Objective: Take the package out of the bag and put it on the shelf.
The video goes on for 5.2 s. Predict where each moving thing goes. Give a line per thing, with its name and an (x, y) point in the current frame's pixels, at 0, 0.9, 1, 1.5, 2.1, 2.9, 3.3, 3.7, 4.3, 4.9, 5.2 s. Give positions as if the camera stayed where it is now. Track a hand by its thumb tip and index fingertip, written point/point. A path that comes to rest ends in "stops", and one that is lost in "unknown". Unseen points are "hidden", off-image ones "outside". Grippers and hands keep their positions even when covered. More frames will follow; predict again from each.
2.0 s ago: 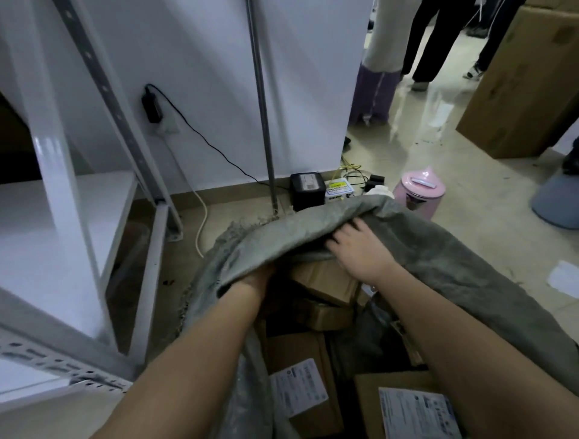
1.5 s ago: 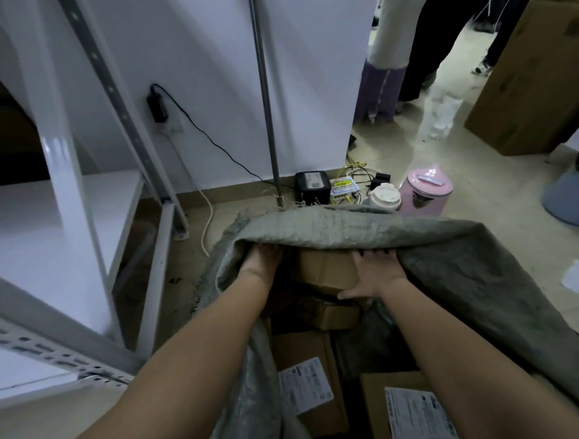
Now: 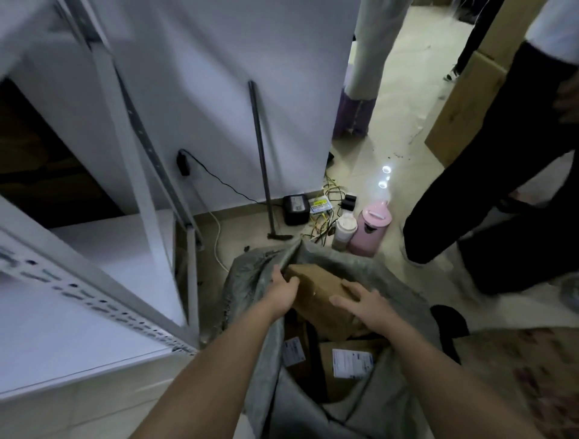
cardboard parcel with 4005 sticker: (321, 299) (369, 213) (380, 221) (417, 218) (273, 239) hidden hidden hidden hidden hidden hidden
left hand: (293, 275)/(276, 264) (333, 223)/(326, 265) (345, 225)/(349, 267) (361, 240)/(288, 235) (244, 296)/(245, 182) unknown
right hand: (328, 297)/(340, 282) (425, 237)/(361, 281) (433, 229)/(375, 266) (417, 212)/(457, 164) (275, 68)/(292, 50) unknown

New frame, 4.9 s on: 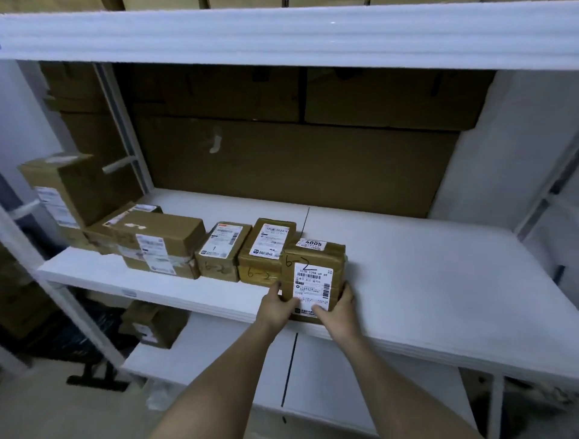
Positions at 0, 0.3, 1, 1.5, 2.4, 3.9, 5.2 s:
cardboard parcel with 4005 sticker: (312, 281) (307, 281) (316, 265) (314, 257) (312, 259) hidden hidden
left hand: (298, 299)/(290, 282) (292, 302)/(282, 285) (297, 293)/(289, 288) (296, 293)/(285, 284) (291, 307)/(289, 313) outside outside
right hand: (308, 306)/(336, 283) (303, 312)/(331, 288) (315, 297)/(337, 278) (318, 287)/(338, 270) (321, 302)/(330, 299) outside outside

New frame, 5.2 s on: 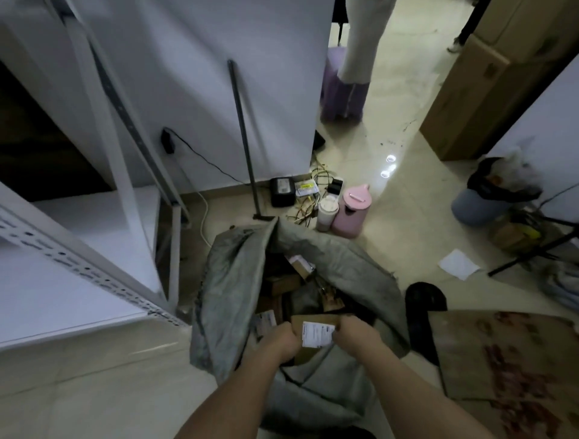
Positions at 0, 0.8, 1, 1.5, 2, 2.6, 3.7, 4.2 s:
large cardboard parcel with black print: (317, 337) (324, 342) (326, 341) (324, 339) (323, 332) (321, 309) (331, 309) (326, 318)
left hand: (301, 335)/(295, 339) (334, 367)/(292, 344) (322, 358)/(286, 338) (307, 338)/(288, 329) (292, 321)/(286, 323) (285, 294)/(283, 289) (309, 330)/(307, 305) (310, 331)/(287, 286)
right hand: (335, 331)/(339, 327) (347, 359)/(358, 344) (352, 353)/(363, 342) (345, 328)/(361, 322) (352, 304)/(360, 314) (365, 286)/(361, 289) (379, 309)/(367, 310) (380, 294)/(369, 292)

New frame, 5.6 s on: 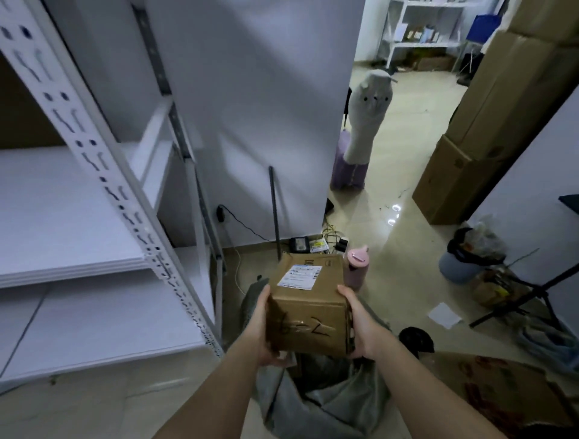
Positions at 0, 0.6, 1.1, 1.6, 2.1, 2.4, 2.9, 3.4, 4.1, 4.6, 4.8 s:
large cardboard parcel with black print: (308, 303) (241, 385) outside outside outside outside outside outside outside outside outside
left hand: (275, 287)/(294, 319) (198, 370)/(237, 416) outside outside outside outside outside outside outside outside outside
right hand: (337, 286)/(322, 314) (270, 333)/(265, 375) outside outside outside outside outside outside outside outside outside

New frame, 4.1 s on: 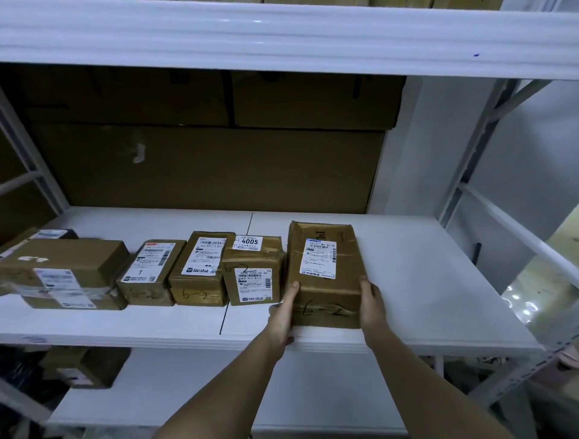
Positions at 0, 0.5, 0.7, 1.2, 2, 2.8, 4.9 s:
large cardboard parcel with black print: (326, 274) (321, 261) (320, 260) (320, 263) (322, 263) (322, 265) hidden
left hand: (297, 279)/(286, 297) (278, 278)/(284, 291) (266, 282)/(270, 293) (254, 282)/(255, 287) (281, 252)/(270, 228) (319, 250)/(315, 245) outside
right hand: (362, 275)/(358, 278) (355, 259)/(350, 263) (355, 258)/(350, 263) (355, 264)/(352, 266) (345, 262)/(354, 260) (386, 284)/(378, 284) outside

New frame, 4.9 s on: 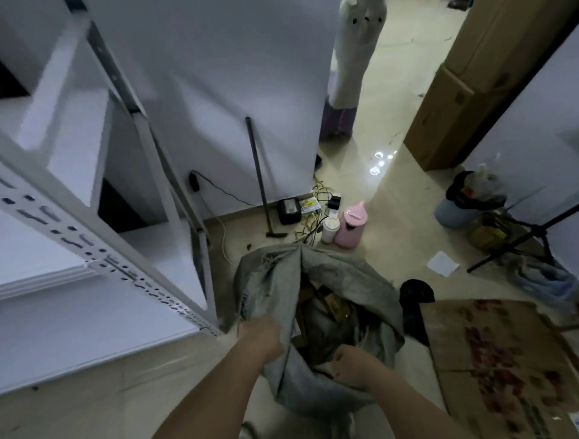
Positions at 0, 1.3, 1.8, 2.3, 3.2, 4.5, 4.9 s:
gray-green woven sack: (318, 326) (322, 322) (320, 324) (315, 325) (301, 315) (314, 342) (314, 342)
small cardboard parcel marked 6-2: hidden (269, 315) (269, 315) (269, 315) (269, 315) (286, 304) (293, 296)
left hand: (281, 340)/(273, 322) (262, 326)/(249, 305) (267, 310)/(271, 291) (255, 304)/(254, 288) (237, 309)/(238, 293) (278, 281)/(302, 304) (284, 267)/(300, 285)
right hand: (332, 364)/(335, 367) (296, 322)/(297, 320) (260, 326)/(265, 317) (234, 351)/(232, 340) (275, 288)/(273, 274) (290, 316)/(281, 275) (286, 322)/(289, 255)

